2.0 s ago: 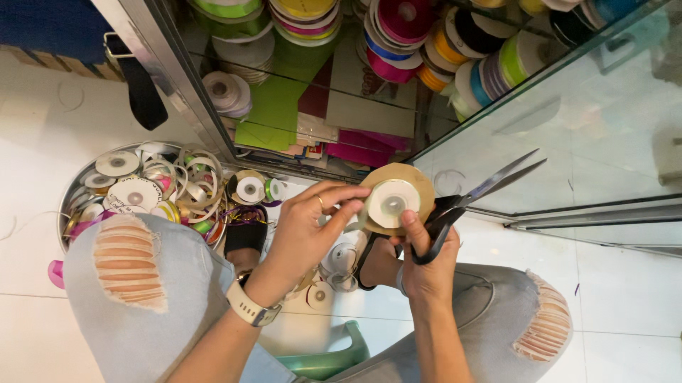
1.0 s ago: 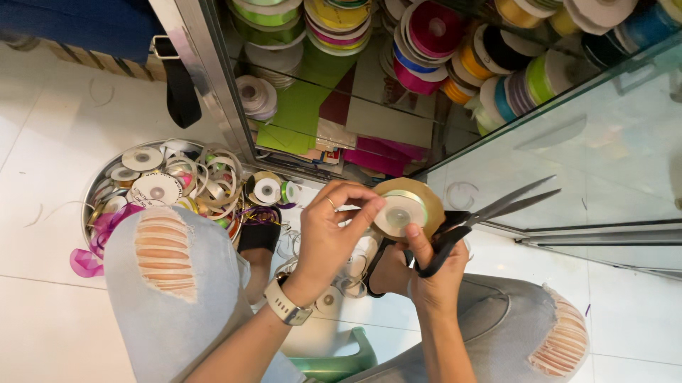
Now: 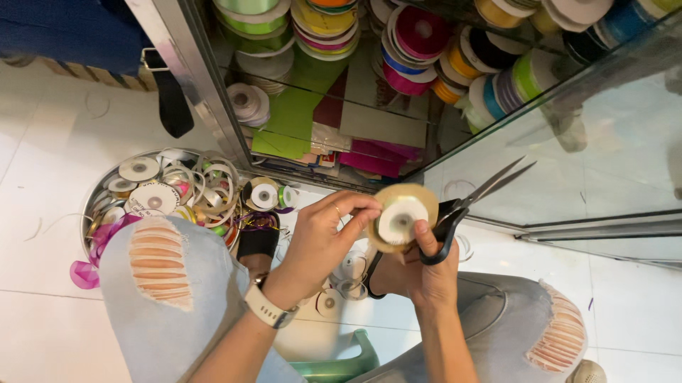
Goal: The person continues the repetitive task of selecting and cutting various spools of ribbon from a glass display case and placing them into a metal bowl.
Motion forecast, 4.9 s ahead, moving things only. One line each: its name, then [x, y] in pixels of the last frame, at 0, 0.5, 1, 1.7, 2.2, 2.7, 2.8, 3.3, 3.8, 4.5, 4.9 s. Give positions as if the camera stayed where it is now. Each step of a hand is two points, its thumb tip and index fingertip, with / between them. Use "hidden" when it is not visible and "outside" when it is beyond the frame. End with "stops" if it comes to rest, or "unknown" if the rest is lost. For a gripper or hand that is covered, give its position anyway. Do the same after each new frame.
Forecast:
light green ribbon spool with brown cardboard flange: [402, 219] [397, 224] [412, 218] [419, 219] [404, 223] [416, 217] [416, 217] [414, 213] [392, 211] [379, 215] [391, 212]
black-handled scissors: [465, 204] [458, 207] [475, 207] [485, 213] [472, 214] [478, 213] [480, 215] [465, 218] [431, 206] [432, 205] [449, 208]
left hand: [374, 208]/[379, 204] [371, 208]/[375, 204] [369, 208]/[383, 202] [378, 213]/[390, 204] [364, 204]/[365, 204] [385, 223]/[386, 225] [385, 224]/[388, 224] [389, 222]/[388, 213] [371, 207]/[372, 209] [357, 203]/[356, 203] [367, 222]/[363, 222]
right hand: [413, 211]/[416, 215] [396, 223]/[411, 211] [419, 213]/[427, 208] [425, 214]/[435, 207] [408, 218]/[424, 209] [424, 214]/[433, 204] [423, 215]/[432, 204] [420, 213]/[418, 204] [389, 210]/[395, 215] [384, 217]/[398, 227] [398, 216]/[410, 225]

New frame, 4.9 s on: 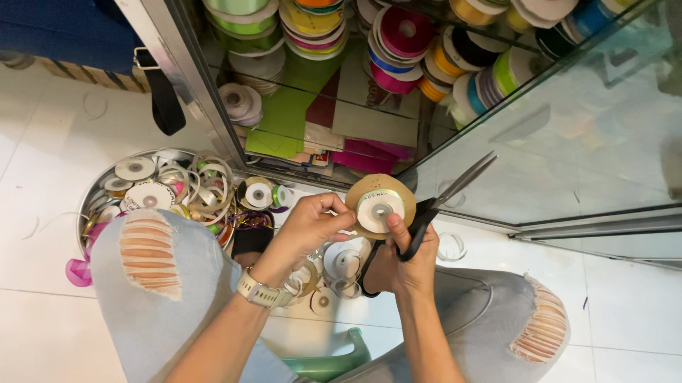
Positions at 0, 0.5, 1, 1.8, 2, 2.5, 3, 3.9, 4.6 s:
light green ribbon spool with brown cardboard flange: [380, 207] [376, 200] [374, 203] [383, 200] [384, 198] [382, 197] [348, 167] [336, 166] [349, 183]
black-handled scissors: [437, 203] [426, 193] [423, 199] [436, 203] [437, 207] [435, 203] [376, 207] [366, 212] [375, 211]
left hand: [357, 218]/[353, 218] [352, 207]/[335, 195] [347, 195]/[351, 192] [356, 209]/[360, 200] [363, 219]/[364, 214] [375, 205]/[368, 181] [336, 171]/[336, 169] [328, 164]/[325, 155] [356, 186]/[350, 178]
right hand: [387, 211]/[399, 221] [384, 209]/[392, 221] [378, 212]/[389, 227] [385, 210]/[396, 226] [387, 209]/[396, 223] [389, 213]/[393, 224] [349, 239]/[342, 229] [338, 250]/[348, 255] [346, 243]/[345, 248]

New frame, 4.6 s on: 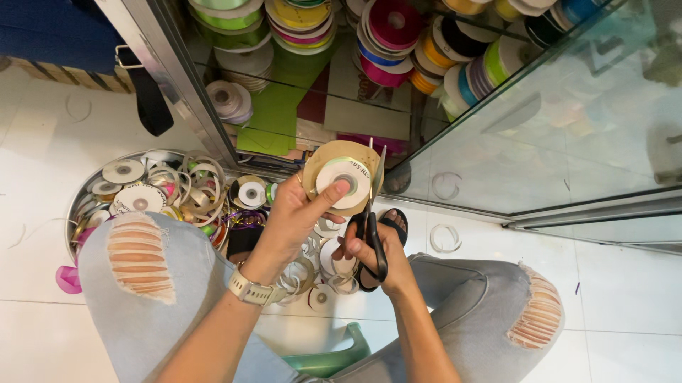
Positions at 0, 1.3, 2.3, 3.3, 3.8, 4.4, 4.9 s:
light green ribbon spool with brown cardboard flange: [342, 180] [330, 183] [336, 164] [332, 190] [333, 201] [366, 146] [363, 153]
black-handled scissors: [370, 206] [363, 217] [373, 194] [374, 206] [378, 208] [405, 172] [400, 178]
left hand: [349, 182]/[343, 174] [332, 181]/[329, 158] [337, 167]/[349, 150] [340, 193]/[350, 166] [342, 209]/[350, 191] [341, 167]/[322, 103] [357, 161]/[343, 129]
right hand: [341, 240]/[340, 245] [346, 263]/[357, 263] [366, 251]/[378, 240] [376, 269]/[385, 241] [381, 267]/[400, 246] [395, 229]/[408, 221] [389, 231]/[404, 221]

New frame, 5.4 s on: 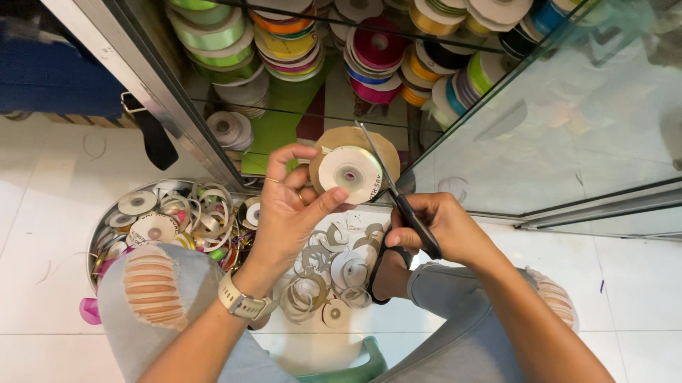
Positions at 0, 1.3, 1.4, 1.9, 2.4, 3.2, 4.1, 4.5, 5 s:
light green ribbon spool with brown cardboard flange: [352, 170] [340, 171] [339, 172] [336, 170] [349, 185] [341, 187] [361, 209] [355, 206] [356, 200]
black-handled scissors: [393, 189] [389, 193] [389, 193] [390, 195] [384, 201] [385, 202] [387, 214] [383, 211] [385, 207]
left hand: [345, 189]/[315, 149] [328, 186]/[321, 150] [324, 184]/[319, 150] [318, 173]/[319, 143] [330, 179]/[339, 156] [323, 180]/[339, 162] [355, 217]/[370, 184] [351, 219]/[355, 186] [353, 208]/[345, 168]
right hand: [384, 246]/[396, 236] [386, 248]/[400, 238] [387, 248]/[401, 239] [390, 253]/[402, 242] [381, 264]/[392, 244] [386, 263]/[399, 248] [401, 270]/[385, 262] [387, 272]/[387, 250] [383, 268]/[390, 248]

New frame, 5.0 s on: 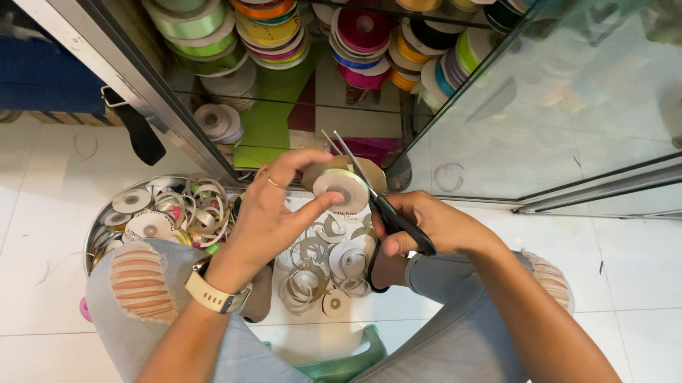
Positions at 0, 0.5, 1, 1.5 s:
light green ribbon spool with brown cardboard flange: [342, 188] [334, 198] [326, 190] [337, 181]
left hand: [339, 196]/[328, 156] [332, 195]/[311, 154] [324, 183]/[296, 136] [336, 177]/[343, 161]

